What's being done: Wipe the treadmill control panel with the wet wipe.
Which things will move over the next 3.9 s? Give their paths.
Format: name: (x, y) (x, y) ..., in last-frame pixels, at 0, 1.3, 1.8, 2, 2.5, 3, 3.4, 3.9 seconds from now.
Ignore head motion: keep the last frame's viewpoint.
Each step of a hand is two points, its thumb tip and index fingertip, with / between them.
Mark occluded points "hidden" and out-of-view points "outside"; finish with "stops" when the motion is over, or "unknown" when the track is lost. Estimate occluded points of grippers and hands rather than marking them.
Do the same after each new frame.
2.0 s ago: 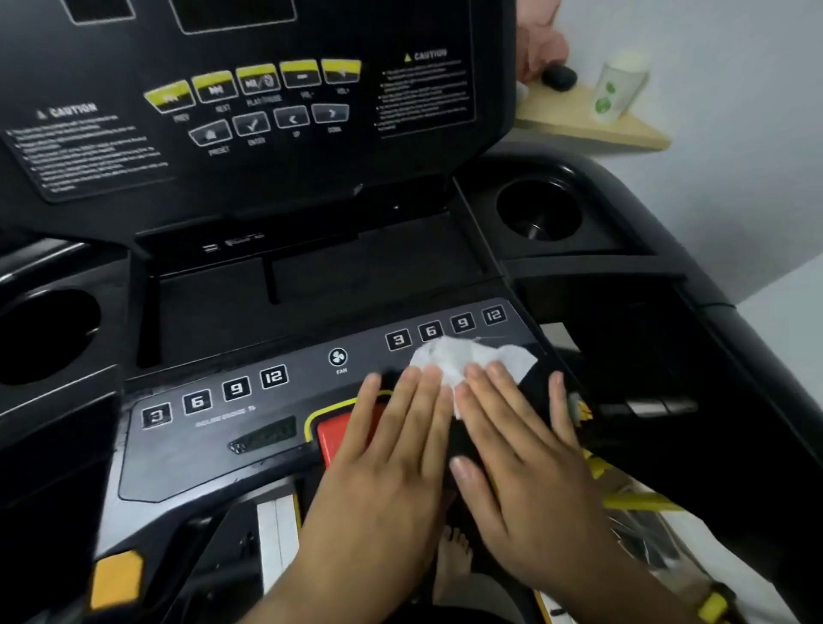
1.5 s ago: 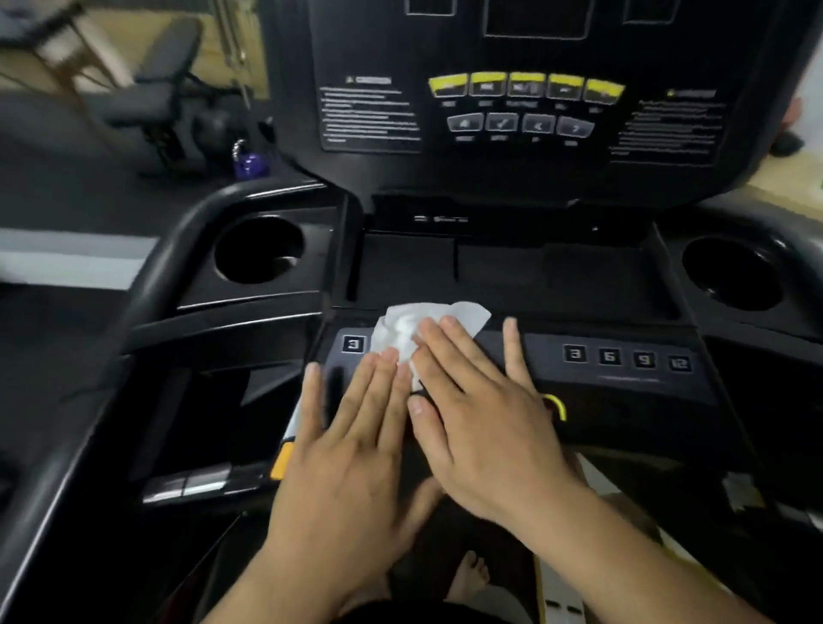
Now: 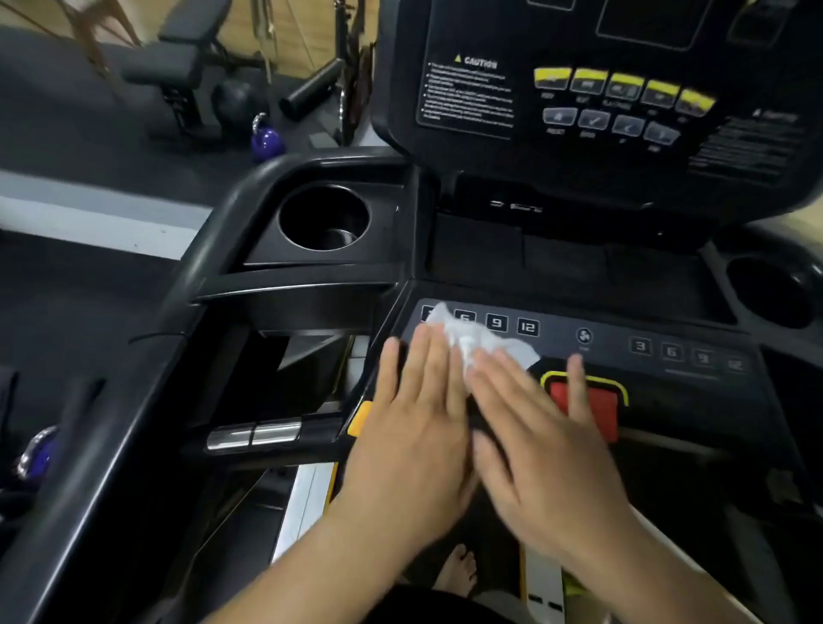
white wet wipe: (476, 341) (723, 437) (634, 349) (599, 334) (410, 362) (361, 336) (373, 353) (410, 326)
left hand: (472, 435)/(447, 345) (649, 481)/(672, 421) (590, 423)/(605, 359) (566, 417)/(566, 348) (419, 450)/(382, 399) (392, 398)/(384, 382) (413, 418)/(378, 334) (423, 408)/(391, 342)
right hand: (476, 429)/(471, 368) (719, 505)/(700, 450) (617, 417)/(614, 366) (587, 400)/(581, 350) (423, 435)/(416, 378) (369, 374)/(374, 353) (387, 384)/(396, 358) (421, 385)/(429, 334)

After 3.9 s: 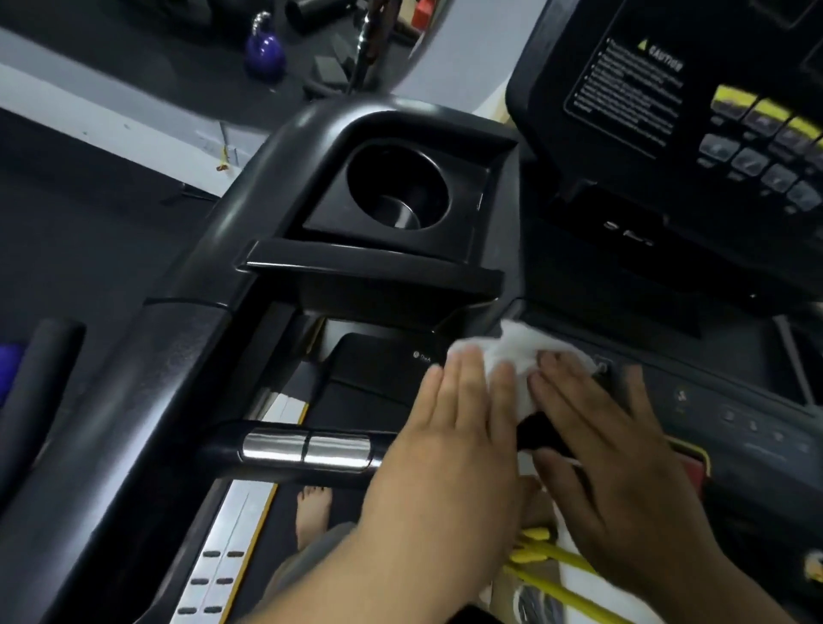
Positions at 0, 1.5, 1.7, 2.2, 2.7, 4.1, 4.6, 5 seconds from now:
white wet wipe: (517, 355) outside outside outside (806, 474) (637, 421) (697, 451) outside
left hand: (529, 459)/(480, 364) outside outside outside (771, 604)/(772, 477) (604, 466)/(595, 462) (662, 517)/(664, 457) (786, 603)/(806, 537)
right hand: (536, 435)/(531, 366) outside outside outside/(815, 494) (786, 547)/(767, 465) (622, 473)/(625, 447) (695, 516)/(684, 470) outside/(819, 549)

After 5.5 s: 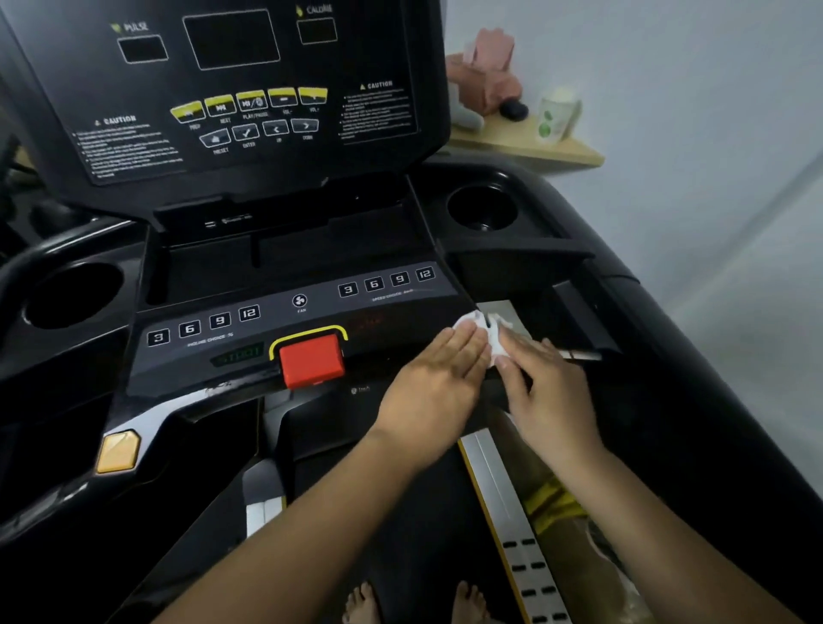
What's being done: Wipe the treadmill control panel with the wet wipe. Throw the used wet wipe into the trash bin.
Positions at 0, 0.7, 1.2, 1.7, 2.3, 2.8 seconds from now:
white wet wipe: (486, 331) (354, 364) outside hidden hidden outside
left hand: (464, 378)/(478, 351) (337, 370)/(353, 362) outside unknown
right hand: (503, 359)/(496, 327) (365, 381)/(356, 366) outside unknown

